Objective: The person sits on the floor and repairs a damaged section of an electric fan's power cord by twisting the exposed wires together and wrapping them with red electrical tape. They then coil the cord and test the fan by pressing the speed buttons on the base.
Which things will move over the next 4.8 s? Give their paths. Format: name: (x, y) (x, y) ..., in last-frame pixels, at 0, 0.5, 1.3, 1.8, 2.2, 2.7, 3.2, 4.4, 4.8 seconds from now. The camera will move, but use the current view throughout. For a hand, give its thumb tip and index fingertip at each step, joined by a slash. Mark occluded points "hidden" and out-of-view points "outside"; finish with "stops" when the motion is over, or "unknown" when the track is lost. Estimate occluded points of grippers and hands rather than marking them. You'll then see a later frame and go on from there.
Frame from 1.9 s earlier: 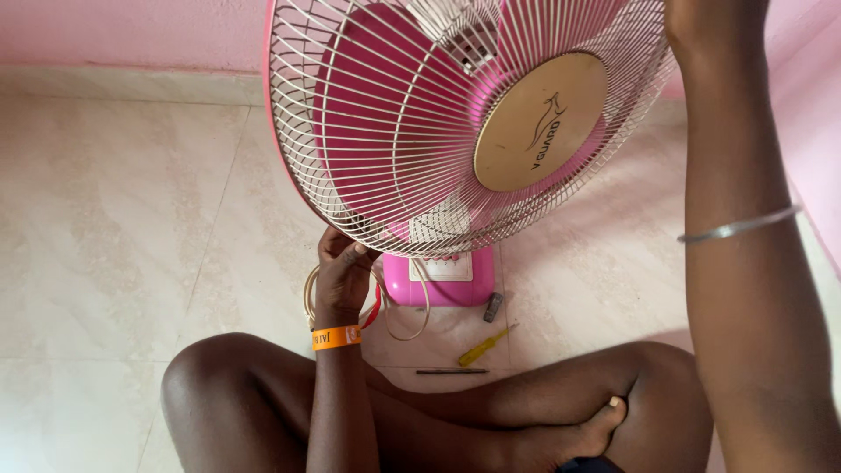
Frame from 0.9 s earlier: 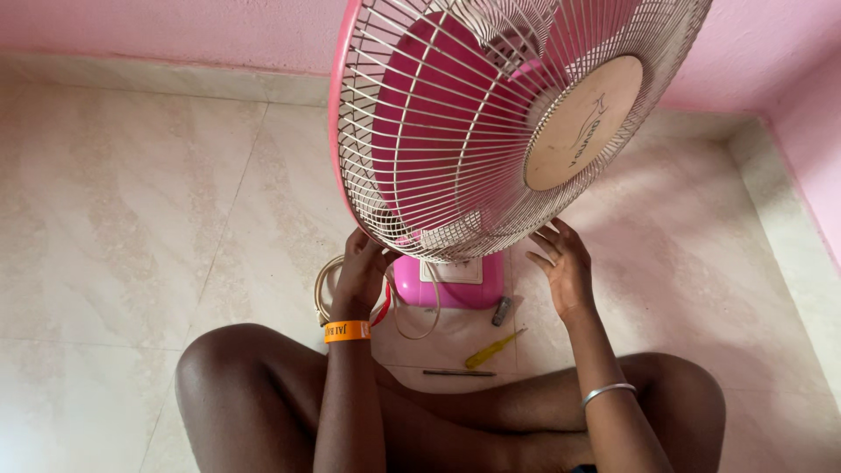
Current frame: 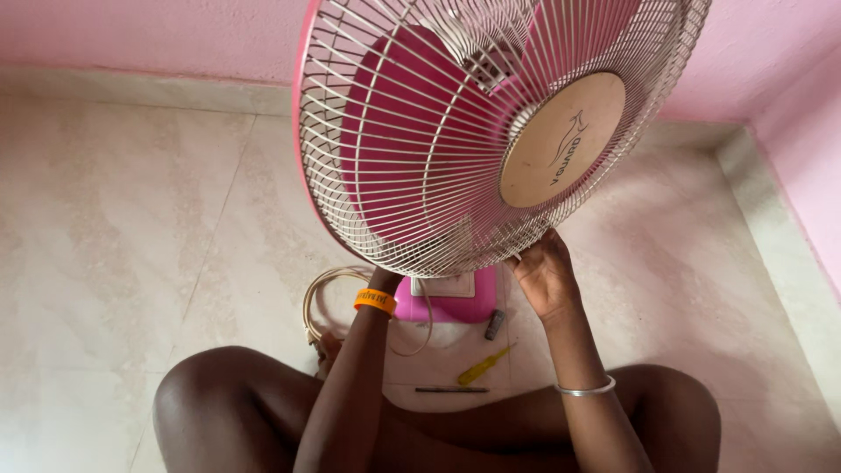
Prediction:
pink table fan: (473, 164) (463, 181) (443, 178) (451, 182) (454, 190) (452, 200) (456, 202) (464, 183) (461, 181)
left hand: (419, 218)/(413, 208) (424, 213)/(419, 207) (438, 235)/(431, 225) (450, 242)/(441, 226) (459, 244)/(448, 223) (467, 242)/(456, 220) (468, 237)/(458, 215) (460, 228)/(453, 210) (457, 234)/(454, 217)
right hand: (545, 238)/(530, 213) (543, 249)/(534, 226) (547, 245)/(536, 215) (555, 255)/(546, 218) (562, 261)/(550, 218) (565, 256)/(545, 213) (566, 241)/(538, 208) (479, 344)/(472, 315) (481, 339)/(471, 314)

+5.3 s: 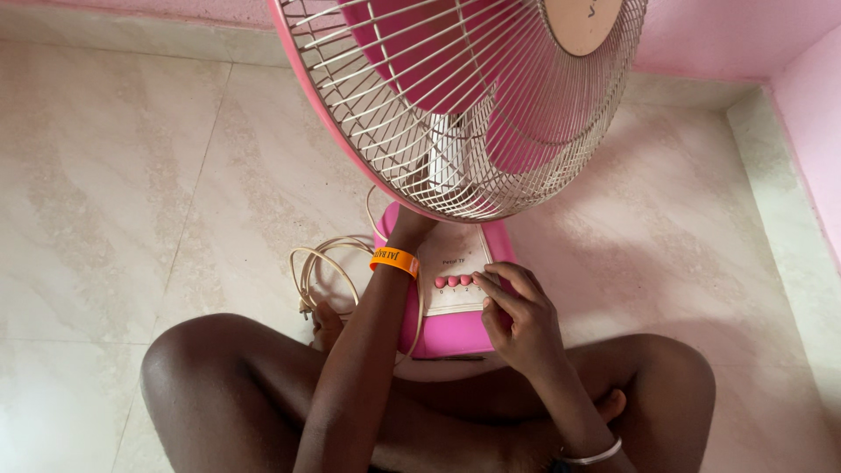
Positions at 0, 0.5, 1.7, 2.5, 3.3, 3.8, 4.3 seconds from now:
right hand: (491, 301)/(476, 275) (472, 309)/(465, 275) (474, 305)/(462, 277) (455, 312)/(451, 278) (446, 306)/(447, 279) (462, 306)/(458, 272) (434, 313)/(438, 277)

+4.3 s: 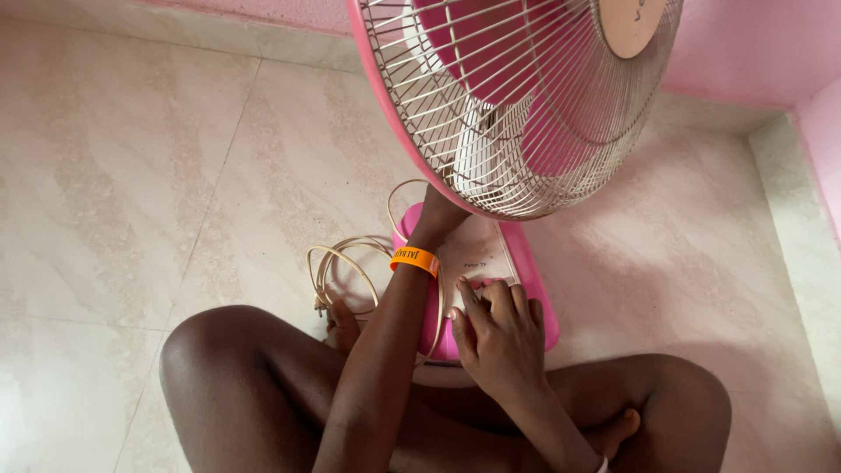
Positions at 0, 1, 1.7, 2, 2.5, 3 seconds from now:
right hand: (454, 315)/(461, 279) (512, 302)/(508, 274) (460, 324)/(466, 280) (459, 321)/(464, 282) (473, 319)/(476, 282) (474, 319)/(480, 286)

